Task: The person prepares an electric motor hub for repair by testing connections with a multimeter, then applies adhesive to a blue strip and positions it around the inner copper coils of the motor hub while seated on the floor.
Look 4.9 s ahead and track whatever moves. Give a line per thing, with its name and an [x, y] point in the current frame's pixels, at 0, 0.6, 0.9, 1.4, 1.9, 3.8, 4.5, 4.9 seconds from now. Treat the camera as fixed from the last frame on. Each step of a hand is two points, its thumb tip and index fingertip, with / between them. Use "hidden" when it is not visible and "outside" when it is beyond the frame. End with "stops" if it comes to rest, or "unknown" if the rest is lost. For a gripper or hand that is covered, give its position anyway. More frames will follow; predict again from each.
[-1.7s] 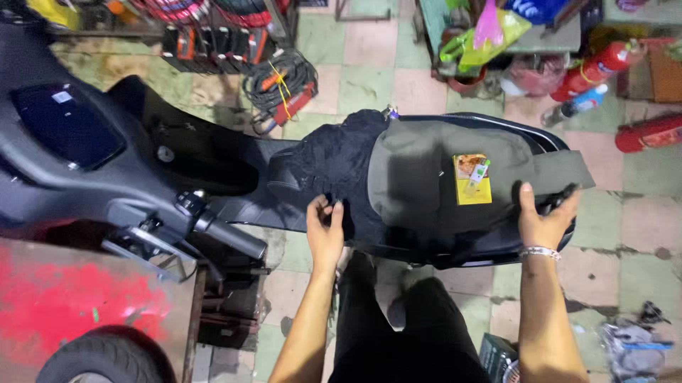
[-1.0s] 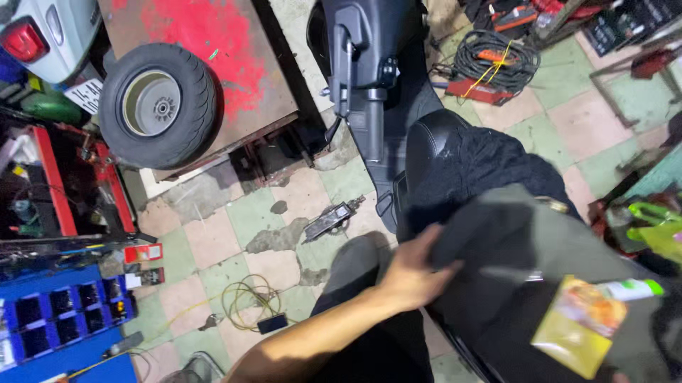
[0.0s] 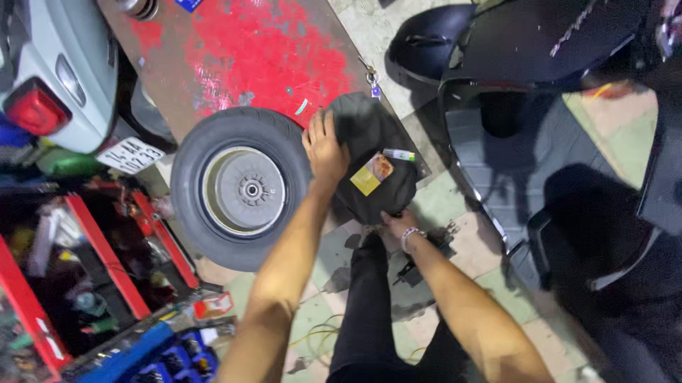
olive green bag: [371, 157] [351, 235] stops
yellow cigarette pack: [372, 174] [371, 244] stops
white and green lighter: [400, 154] [503, 282] stops
black cloth: outside outside outside [336, 105] stops
black scooter seat: outside outside outside outside [625, 222] [661, 153] [620, 239] [569, 229]
left hand: [346, 140]/[329, 108] [585, 267]/[567, 233] [662, 217]/[657, 170] [444, 152]/[412, 143] [394, 135]/[388, 134] [518, 26]/[518, 28] [538, 107]/[537, 115] [506, 113]/[498, 122]
right hand: [380, 213]/[385, 209] outside outside outside outside outside [625, 330]/[628, 319] [570, 318]/[567, 306]

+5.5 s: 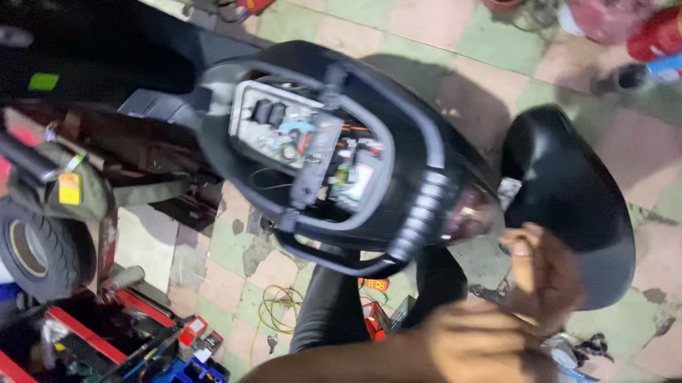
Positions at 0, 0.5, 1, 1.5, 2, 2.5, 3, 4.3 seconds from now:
light blue curved strip: [296, 128] [319, 139] [288, 203] [243, 290] outside outside hidden hidden
left hand: [507, 367]/[524, 360] [306, 139]/[312, 128] [276, 195]/[274, 195] [235, 288]/[233, 303] [219, 382]/outside outside unknown
right hand: [527, 245]/[527, 235] [343, 252]/[343, 238] [316, 232]/[320, 211] [266, 283]/[270, 288] [241, 370]/[237, 373] outside unknown

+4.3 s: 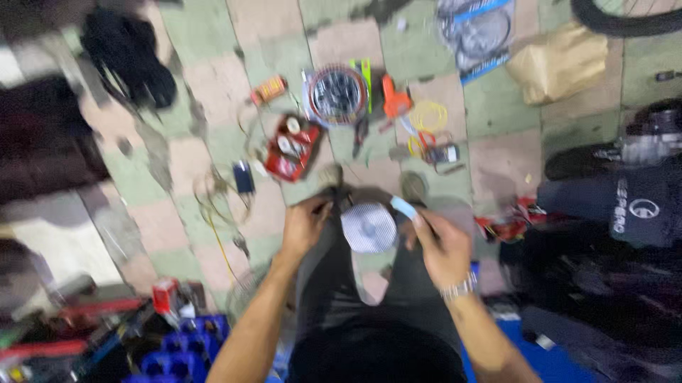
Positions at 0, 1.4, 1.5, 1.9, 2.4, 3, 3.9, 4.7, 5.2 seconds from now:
light blue curved strip: [404, 207] [326, 141] [341, 143] [367, 149] [377, 146] [354, 92] [351, 103] [373, 80] [356, 102]
left hand: [329, 198]/[327, 193] [304, 141]/[306, 141] [324, 145]/[325, 144] [354, 142]/[355, 144] [337, 139]/[339, 134] [322, 113]/[320, 114] stops
right hand: [416, 214]/[408, 215] [376, 146]/[378, 149] [374, 140]/[376, 138] [359, 140]/[360, 139] [372, 142]/[373, 140] [360, 91]/[361, 87] [356, 106]/[350, 101] [374, 79]/[377, 72] [358, 97]/[357, 86]

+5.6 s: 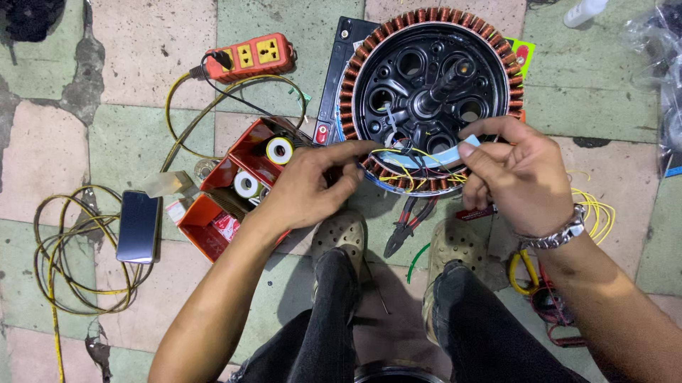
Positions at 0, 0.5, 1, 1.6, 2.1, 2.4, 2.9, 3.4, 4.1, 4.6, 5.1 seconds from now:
light blue curved strip: [432, 160] [421, 170] [423, 171] [424, 172] [421, 173] [420, 175] [419, 177] [420, 186] [421, 186] stops
left hand: [350, 179]/[375, 148] [361, 183]/[380, 147] [358, 178]/[379, 149] [390, 185]/[392, 169] [386, 182]/[379, 151] [378, 169]/[383, 144] [380, 163]/[378, 154] [368, 184]/[388, 157] [381, 195]/[385, 167] [397, 199]/[395, 172] [394, 214]/[392, 170]
right hand: [462, 154]/[464, 141] [459, 164]/[457, 159] [456, 167]/[450, 154] [450, 171]/[439, 162] [458, 169]/[445, 162] [456, 171]/[444, 166] [457, 171]/[443, 166] [475, 206]/[457, 177] [469, 195]/[464, 171] [452, 204]/[453, 179] [449, 216]/[454, 181]

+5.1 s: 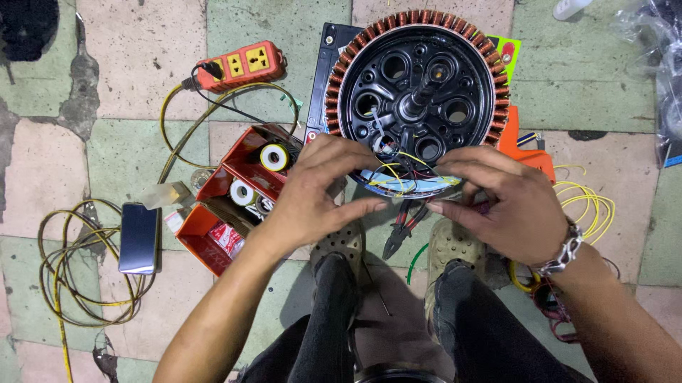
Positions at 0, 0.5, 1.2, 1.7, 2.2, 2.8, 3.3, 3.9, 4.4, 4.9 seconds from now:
light blue curved strip: [410, 185] [411, 185] [408, 186] [408, 186] [400, 188] [395, 188] [396, 188] [399, 190] stops
left hand: [381, 211]/[376, 167] [400, 193]/[381, 166] [370, 185]/[369, 172] [375, 193]/[388, 177] [377, 196]/[390, 178] [392, 168]/[391, 155] [389, 170]/[391, 161] [391, 169]/[393, 160] stops
right hand: [438, 209]/[441, 173] [413, 198]/[434, 174] [418, 186]/[433, 175] [414, 183]/[430, 173] [412, 186]/[420, 164] [412, 186]/[411, 172] [410, 185]/[412, 172] [415, 184]/[414, 171] [445, 189]/[447, 174] [402, 228]/[405, 182]

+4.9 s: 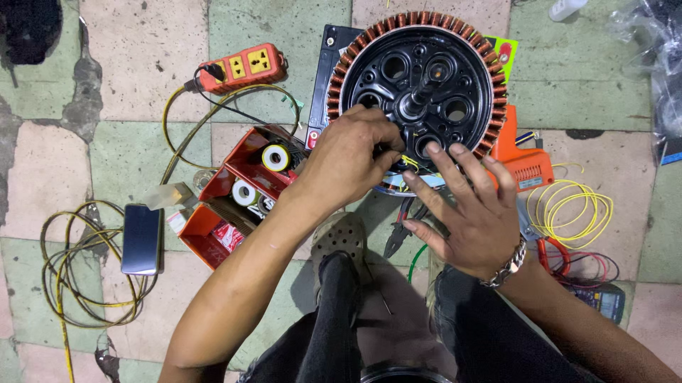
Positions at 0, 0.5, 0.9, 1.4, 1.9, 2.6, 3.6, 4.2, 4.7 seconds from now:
left hand: [394, 159]/[396, 149] [393, 176]/[396, 151] [397, 190]/[396, 144] [394, 205]/[396, 174] [392, 208]/[389, 182] [376, 211]/[374, 172] unknown
right hand: [403, 221]/[407, 175] [405, 219]/[407, 178] [411, 210]/[408, 176] [419, 204]/[413, 179] [418, 203]/[416, 183] [428, 222]/[450, 161] unknown

